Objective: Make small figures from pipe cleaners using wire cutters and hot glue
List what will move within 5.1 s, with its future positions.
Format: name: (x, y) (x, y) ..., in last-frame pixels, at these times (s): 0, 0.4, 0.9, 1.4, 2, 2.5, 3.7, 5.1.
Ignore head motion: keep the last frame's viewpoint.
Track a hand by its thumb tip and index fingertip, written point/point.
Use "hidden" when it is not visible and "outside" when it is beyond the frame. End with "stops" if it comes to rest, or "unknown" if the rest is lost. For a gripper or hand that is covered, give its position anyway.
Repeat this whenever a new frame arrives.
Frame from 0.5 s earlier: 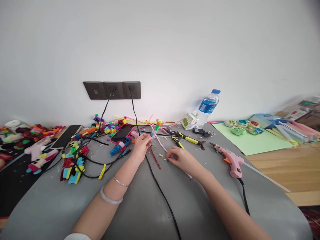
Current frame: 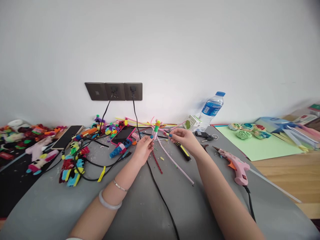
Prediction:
small pale yellow pipe cleaner piece: (170, 136) (167, 136) (165, 135) (162, 136) (162, 136) hidden hidden hidden
right hand: (169, 137)/(170, 136) (167, 138)/(168, 138) (166, 135)/(166, 138) (162, 137)/(162, 139) stops

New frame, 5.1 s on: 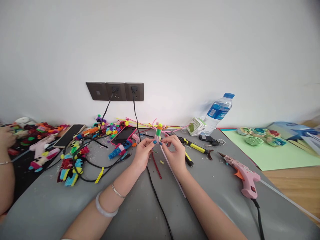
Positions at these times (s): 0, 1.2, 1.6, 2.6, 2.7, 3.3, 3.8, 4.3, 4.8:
yellow, green and pink pipe cleaner figure: (158, 133) (159, 133) (159, 134) (157, 133) (158, 133) (167, 129) (167, 128) (165, 129) (161, 132)
small pale yellow pipe cleaner piece: (162, 162) (162, 162) (162, 162) (162, 162) (162, 162) (162, 162) (163, 160) (155, 140) (155, 139)
left hand: (157, 141)/(154, 143) (158, 142)/(154, 144) (159, 142)/(154, 144) (157, 142)/(154, 143) (158, 142)/(154, 143) (161, 155)/(162, 156) (162, 159)/(164, 161) (156, 142)/(156, 140) (154, 139)/(152, 138)
right hand: (162, 142)/(161, 143) (164, 142)/(163, 145) (164, 142)/(164, 145) (159, 143)/(160, 142) (159, 143)/(160, 142) (166, 138)/(165, 138) (166, 138)/(166, 137) (165, 138)/(165, 139) (162, 141)/(163, 143)

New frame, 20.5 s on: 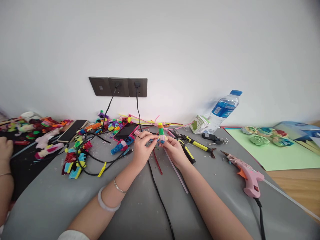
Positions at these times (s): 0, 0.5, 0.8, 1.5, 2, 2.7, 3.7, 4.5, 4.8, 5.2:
yellow, green and pink pipe cleaner figure: (161, 131) (162, 132) (161, 132) (162, 132) (165, 132) (163, 133) (150, 123) (150, 123) (153, 125) (154, 125)
left hand: (156, 138)/(159, 138) (157, 138)/(160, 138) (157, 138)/(160, 138) (157, 138)/(160, 138) (157, 141)/(159, 137) (160, 139)/(159, 137) (151, 131)/(149, 130) (151, 131)/(148, 130) (153, 134)/(150, 132) (154, 134)/(151, 132)

